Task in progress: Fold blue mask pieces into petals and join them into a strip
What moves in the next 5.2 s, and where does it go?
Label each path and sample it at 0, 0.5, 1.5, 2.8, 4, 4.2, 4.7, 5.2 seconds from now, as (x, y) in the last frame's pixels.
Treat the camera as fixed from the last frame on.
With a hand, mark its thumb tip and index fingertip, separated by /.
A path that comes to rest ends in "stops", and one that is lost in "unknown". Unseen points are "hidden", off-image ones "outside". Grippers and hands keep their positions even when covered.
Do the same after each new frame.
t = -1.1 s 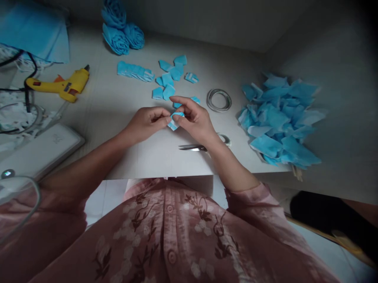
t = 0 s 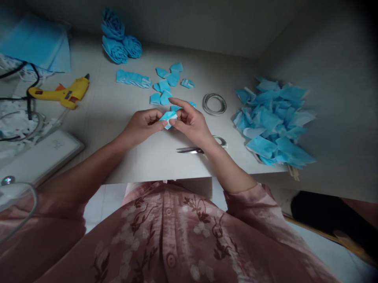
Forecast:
folded blue mask petal with white tape: (168, 119) (168, 117) (169, 123) (168, 113) (165, 97) (165, 99) stops
left hand: (169, 123)/(163, 126) (165, 121)/(161, 124) (166, 123)/(161, 124) (165, 113)/(157, 116) (166, 108)/(165, 111) (166, 110)/(165, 109) (165, 111)/(165, 111) (165, 112)/(165, 113)
right hand: (166, 120)/(166, 100) (174, 111)/(170, 98) (170, 116)/(167, 102) (171, 115)/(175, 120) (168, 105)/(169, 109) (169, 105)/(170, 110) (169, 109)/(169, 114) (170, 110)/(169, 115)

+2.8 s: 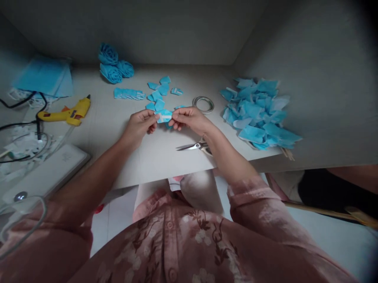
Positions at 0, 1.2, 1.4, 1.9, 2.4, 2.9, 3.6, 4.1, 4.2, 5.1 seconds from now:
folded blue mask petal with white tape: (164, 116) (160, 103) (160, 105) (161, 106) (162, 107) (161, 107) (161, 108) (163, 107) (162, 107) (162, 111)
left hand: (162, 117)/(155, 121) (162, 113)/(161, 115) (162, 114)/(161, 114) (162, 115)/(161, 116) (162, 116)/(161, 118) (159, 117)/(161, 119) (159, 117)/(161, 120) (160, 114)/(161, 118) (160, 112)/(160, 117) (163, 113)/(157, 117)
right hand: (167, 116)/(171, 122) (163, 109)/(165, 113) (164, 109)/(166, 114) (165, 113)/(165, 118) (166, 114)/(165, 119) (167, 114)/(165, 119) (167, 116)/(167, 120) (166, 113)/(168, 117) (166, 111)/(169, 115) (160, 113)/(170, 116)

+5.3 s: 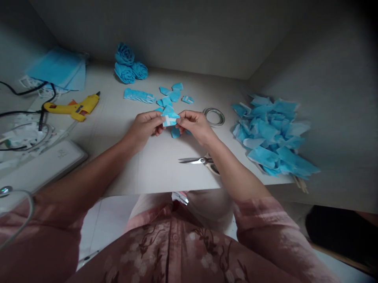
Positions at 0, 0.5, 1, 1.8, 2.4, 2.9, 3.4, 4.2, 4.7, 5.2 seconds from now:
folded blue mask petal with white tape: (169, 118) (167, 115) (167, 115) (167, 118) (169, 117) (167, 119) (169, 126) (168, 128) (171, 123) (167, 116)
right hand: (169, 119)/(179, 124) (176, 115)/(177, 116) (171, 121)/(171, 125) (173, 122)/(173, 126) (173, 119)/(178, 121) (174, 117)/(174, 120) (167, 125)/(173, 126) (166, 124)/(173, 128) (170, 121)/(176, 126) (173, 117)/(177, 122)

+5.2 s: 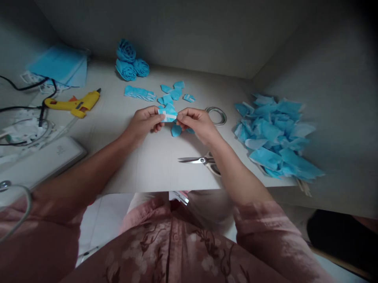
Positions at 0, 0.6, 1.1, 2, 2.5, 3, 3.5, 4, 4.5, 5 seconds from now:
folded blue mask petal with white tape: (168, 115) (169, 113) (170, 113) (156, 156) stops
strip of joined blue petals: (140, 94) (140, 94) (140, 94) (140, 94) (140, 92) (155, 106) (171, 110) (172, 107) (170, 108) (170, 104)
left hand: (165, 117)/(161, 119) (168, 120)/(168, 121) (167, 122)/(169, 123) (120, 86)/(125, 88) (126, 86)/(127, 87) (153, 82)/(146, 86) (159, 86)/(166, 99) (172, 117)/(169, 102) (170, 117)/(167, 102) (168, 109)/(168, 104)
right hand: (173, 116)/(178, 121) (173, 117)/(174, 123) (174, 122)/(173, 126) (173, 123)/(173, 131) (176, 120)/(170, 122) (180, 108)/(172, 98) (175, 114)/(171, 105) (177, 110)/(172, 105) (178, 108)/(170, 103) (176, 112)/(173, 108)

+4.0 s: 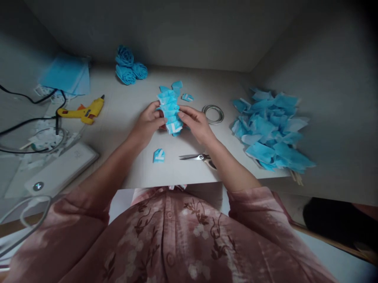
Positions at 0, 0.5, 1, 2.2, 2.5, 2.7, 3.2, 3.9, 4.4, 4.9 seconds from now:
strip of joined blue petals: (171, 112) (169, 113) (169, 110) (165, 106) (166, 106) (169, 112) (172, 108) (171, 110) stops
left hand: (171, 120)/(168, 105) (169, 120)/(166, 105) (168, 114)/(167, 108) (167, 121)/(163, 102) (166, 119)/(164, 102) (162, 113)/(158, 100) (165, 121)/(167, 123) (167, 125)/(167, 126) stops
right hand: (176, 114)/(171, 108) (176, 112)/(169, 106) (174, 116)/(172, 110) (174, 116)/(171, 114) (172, 121)/(170, 119) (170, 122)/(174, 121) (170, 121)/(173, 118) (170, 122)/(168, 116) stops

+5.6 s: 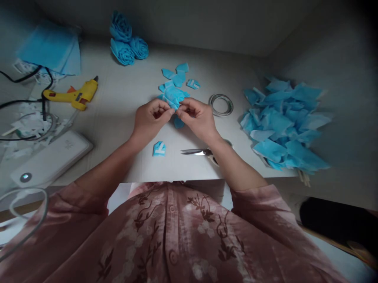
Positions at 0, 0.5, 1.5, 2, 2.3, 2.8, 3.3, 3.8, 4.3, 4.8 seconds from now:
strip of joined blue petals: (174, 97) (174, 97) (175, 94) (174, 96) (175, 97) (174, 97) (177, 94) (183, 89) (181, 91) (178, 93)
left hand: (171, 110)/(168, 113) (168, 112)/(170, 114) (167, 112)/(168, 113) (170, 113)/(171, 113) (168, 113)/(170, 114) (168, 114)/(169, 114) (167, 113)/(167, 114) (67, 95)/(68, 96) unknown
right hand: (172, 111)/(173, 106) (173, 111)/(172, 106) (176, 106)/(178, 102) (174, 110)/(174, 106) (173, 110)/(173, 105) (172, 110)/(173, 105) (178, 104)/(180, 99) (187, 96)/(188, 90) (186, 97)/(188, 92) (185, 100)/(184, 95)

